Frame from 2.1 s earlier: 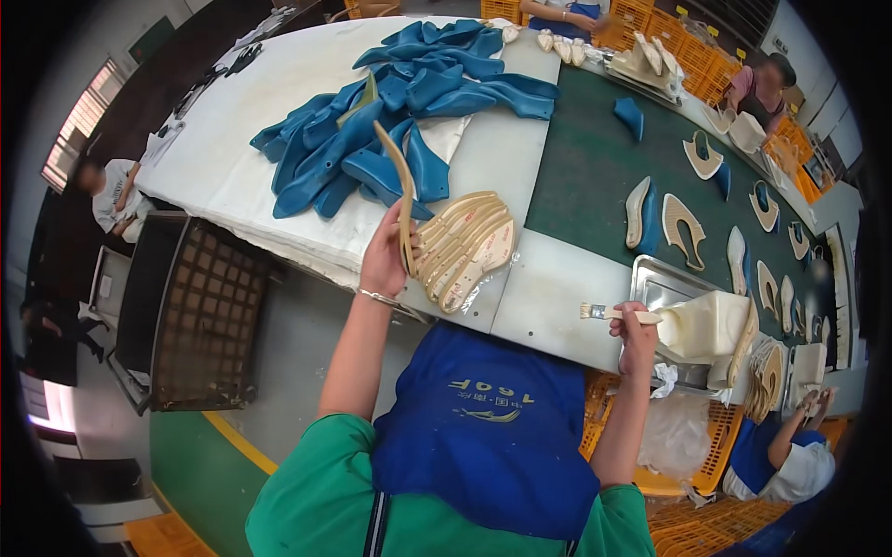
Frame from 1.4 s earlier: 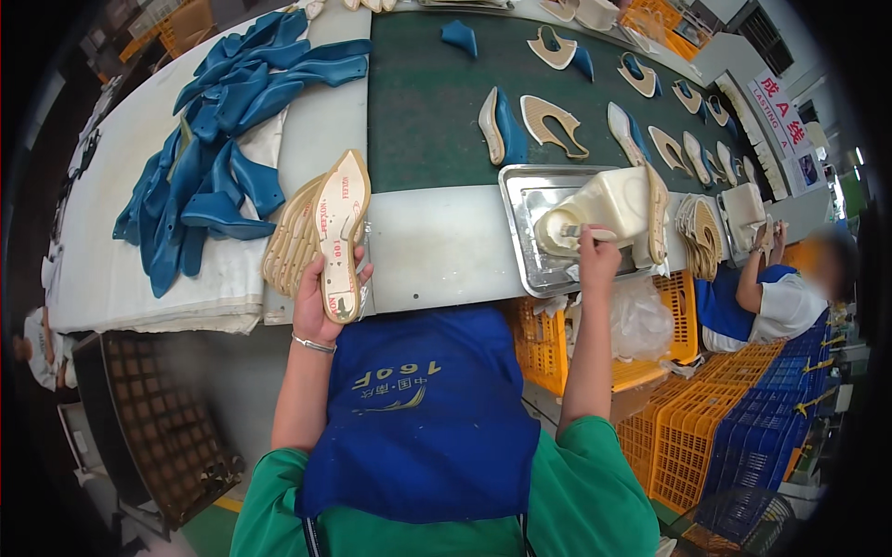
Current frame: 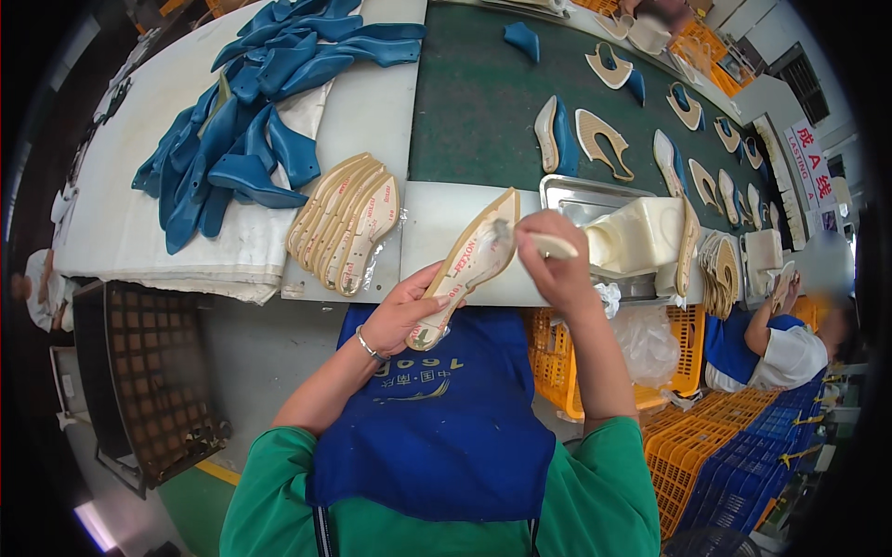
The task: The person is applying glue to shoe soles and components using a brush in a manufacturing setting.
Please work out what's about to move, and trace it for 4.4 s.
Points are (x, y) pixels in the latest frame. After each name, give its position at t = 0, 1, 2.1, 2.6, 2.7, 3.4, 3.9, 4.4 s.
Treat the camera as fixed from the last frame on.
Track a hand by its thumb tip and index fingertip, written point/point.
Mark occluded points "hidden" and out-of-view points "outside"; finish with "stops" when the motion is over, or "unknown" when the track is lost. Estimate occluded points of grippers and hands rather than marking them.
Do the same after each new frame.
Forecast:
glue brush: (537, 242) (545, 251) (516, 264) (523, 245) (524, 244) (469, 283) (517, 169) (530, 157)
beige pointed insole: (467, 265) (457, 265) (456, 246) (448, 245) (446, 250) (445, 246) (450, 247) (456, 247)
left hand: (447, 297)/(457, 262) (429, 302)/(443, 267) (436, 283)/(448, 244) (438, 281)/(448, 237) (438, 282)/(449, 237) (440, 281)/(445, 235) (443, 287)/(448, 239) (436, 289)/(448, 243)
right hand: (520, 234)/(523, 230) (527, 249)/(528, 244) (502, 261)/(501, 263) (500, 244)/(505, 240) (509, 236)/(511, 234) (446, 275)/(459, 273) (497, 159)/(503, 172) (517, 149)/(520, 162)

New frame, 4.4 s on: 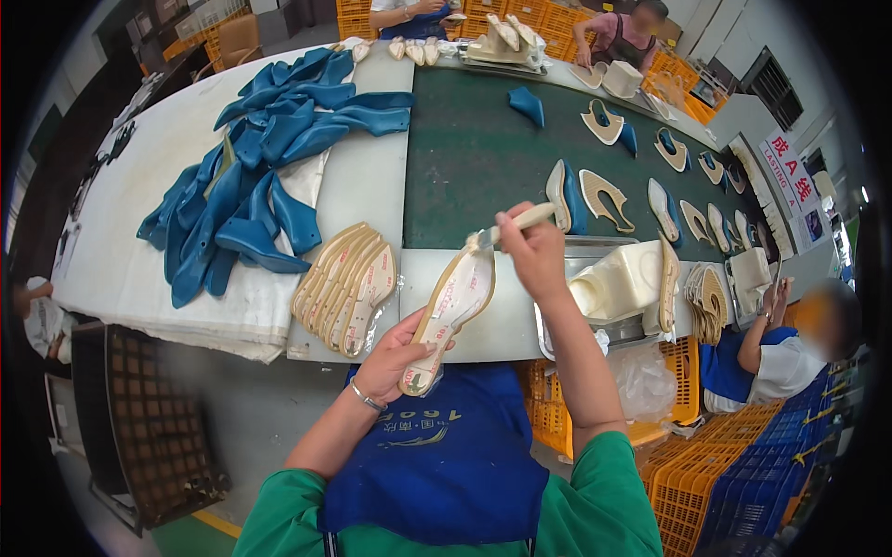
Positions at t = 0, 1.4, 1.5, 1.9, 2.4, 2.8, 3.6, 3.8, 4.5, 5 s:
glue brush: (513, 224) (510, 282) (510, 282) (502, 279) (516, 282) (502, 212) (430, 195) (423, 174) (509, 215) (529, 251)
beige pointed insole: (452, 309) (489, 263) (489, 263) (477, 260) (491, 263) (479, 198) (425, 192) (426, 182) (447, 188) (447, 188)
blue plastic shoe last: (295, 219) (295, 219) (297, 216) (394, 183) (431, 187) (431, 196) (456, 189) stops
left hand: (435, 348)/(444, 306) (313, 201)/(283, 183) (300, 208)/(267, 199) (393, 184)/(387, 156) (436, 208)/(418, 191) (429, 213)/(412, 202) (405, 289)/(399, 260) (367, 247)/(355, 217) (436, 275)/(449, 250) (431, 305)/(443, 283)
right hand: (501, 218)/(505, 229) (488, 279)/(486, 277) (490, 277)/(487, 277) (480, 277)/(478, 274) (494, 277)/(493, 276) (478, 219)/(480, 221) (431, 204)/(440, 200) (417, 184)/(427, 177) (500, 195)/(482, 194) (546, 235)/(520, 245)

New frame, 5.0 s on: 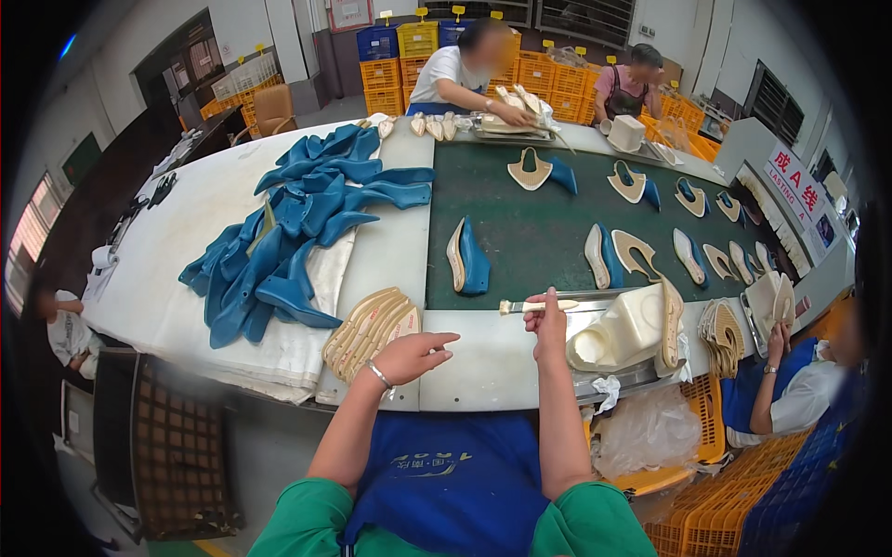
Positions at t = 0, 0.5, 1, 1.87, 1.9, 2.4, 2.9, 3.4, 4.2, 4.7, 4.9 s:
glue brush: (537, 306) (517, 346) (494, 353) (489, 356) (492, 357) (497, 361) (494, 361) (493, 352) stops
beige pointed insole: (404, 329) (404, 329) (404, 329) (404, 329) (404, 329) (404, 329) (404, 329) (405, 334) (383, 311) stops
blue plastic shoe last: (290, 299) (290, 299) (290, 299) (350, 270) (363, 264) (401, 235) (396, 233) (389, 236) stops
stack of beige insoles: (369, 333) (369, 333) (369, 333) (369, 333) (369, 333) (369, 333) (369, 333) (374, 333) (360, 312) stops
left hand: (447, 355)/(458, 336) (431, 397)/(439, 380) (370, 358)/(362, 340) (356, 273)/(331, 275) (367, 269)/(347, 270) (378, 259)/(369, 236) (376, 268)/(381, 246) (399, 369)/(401, 335) (384, 336)/(364, 299) (378, 335)/(362, 301) (374, 342)/(358, 314)
right hand: (550, 290)/(528, 302) (511, 347)/(512, 332) (490, 372)/(491, 350) (482, 380)/(484, 357) (483, 381)/(486, 358) (485, 384)/(489, 360) (483, 383)/(487, 359) (483, 375)/(489, 353) stops

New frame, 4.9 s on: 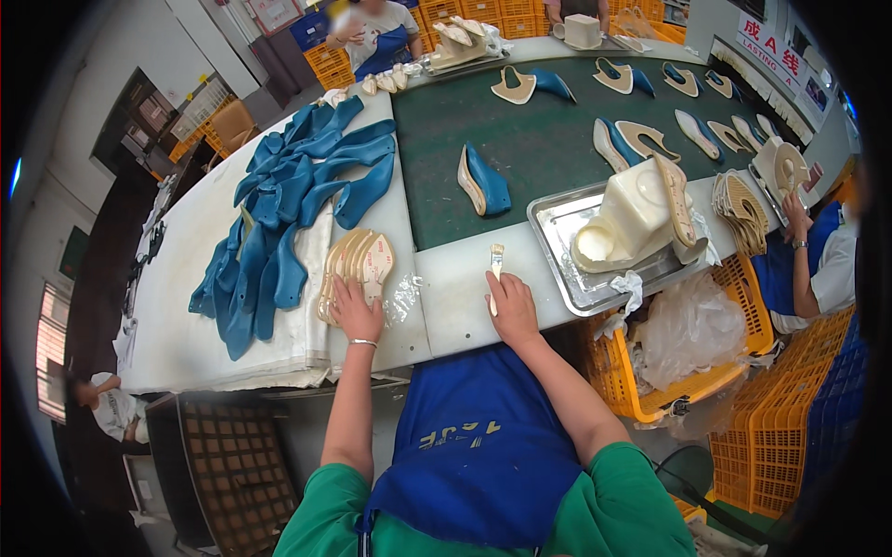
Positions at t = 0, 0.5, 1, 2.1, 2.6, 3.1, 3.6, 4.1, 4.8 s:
glue brush: (495, 272) (496, 270) (498, 274) (677, 180) (489, 270) (489, 279) (486, 279) (490, 285) (602, 244)
beige pointed insole: (375, 269) (379, 265) (402, 281) (396, 201) (416, 189) (437, 191) stops
left hand: (377, 301)/(353, 277) (379, 299)/(364, 281) (392, 305)/(390, 292) (398, 215)/(406, 202) (417, 210)/(425, 199) (435, 212)/(446, 203) (435, 211)/(446, 203) (438, 216)/(444, 203) (436, 212)/(441, 198)
right hand: (490, 298)/(490, 274) (491, 298)/(491, 274) (494, 301)/(495, 275) (649, 143)/(656, 107) (486, 299)/(480, 267) (483, 308)/(480, 278) (481, 308)/(478, 279) (485, 311)/(481, 284) (599, 243)/(598, 243)

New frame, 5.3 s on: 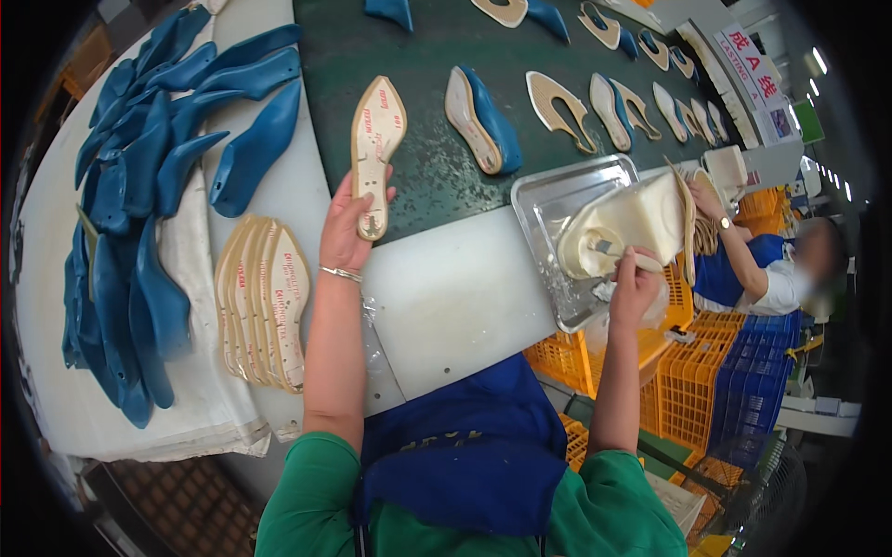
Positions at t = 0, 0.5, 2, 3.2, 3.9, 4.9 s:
glue brush: (627, 256) (624, 273) (478, 61) (485, 62) (425, 170) (413, 159)
beige pointed insole: (374, 153) (387, 157) (411, 164) (399, 158) (384, 153) (381, 156)
left hand: (373, 196)/(372, 160) (380, 199)/(377, 159) (388, 214)/(397, 171) (378, 217)/(389, 172) (371, 208)/(375, 166) (372, 201)/(375, 162)
right hand: (628, 249)/(624, 251) (625, 267)/(622, 267) (471, 65)/(473, 64) (475, 56)/(475, 64) (426, 160)/(427, 159) (405, 156)/(408, 155)

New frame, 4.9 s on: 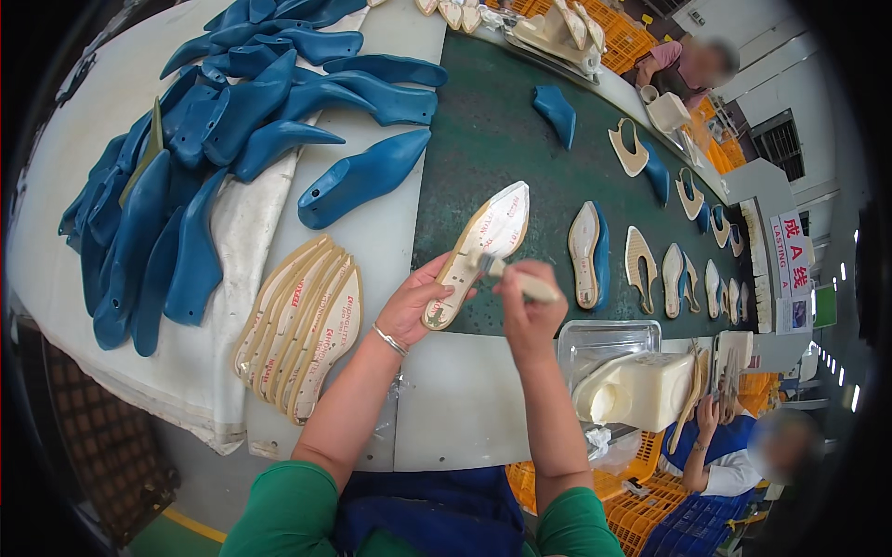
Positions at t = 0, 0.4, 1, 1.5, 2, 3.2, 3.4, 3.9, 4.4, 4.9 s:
glue brush: (513, 276) (487, 294) (553, 241) (583, 213) (369, 202) (500, 264) (492, 266) (484, 249) (492, 256) (505, 279)
beige pointed insole: (478, 252) (471, 253) (475, 255) (477, 250) (477, 254) (435, 220) (432, 217) (475, 220) (469, 230) (469, 230)
blue plastic shoe last: (362, 178) (362, 178) (362, 178) (362, 178) (378, 168) (475, 237) (476, 232) (489, 224) (485, 232) (486, 243)
left hand: (454, 290)/(468, 252) (455, 290)/(465, 252) (455, 292)/(467, 255) (454, 290)/(466, 250) (446, 280)/(457, 274) (417, 267)/(419, 226) (420, 265)/(419, 226) (435, 263)/(411, 227) (438, 263)/(420, 228) (441, 265)/(427, 224)
right hand: (508, 270)/(510, 269) (476, 288)/(486, 286) (546, 231)/(546, 235) (581, 207)/(582, 210) (325, 197)/(336, 178) (499, 268)/(502, 245) (477, 269)/(476, 261) (475, 262)/(484, 260) (472, 267)/(510, 236) (485, 288)/(512, 265)

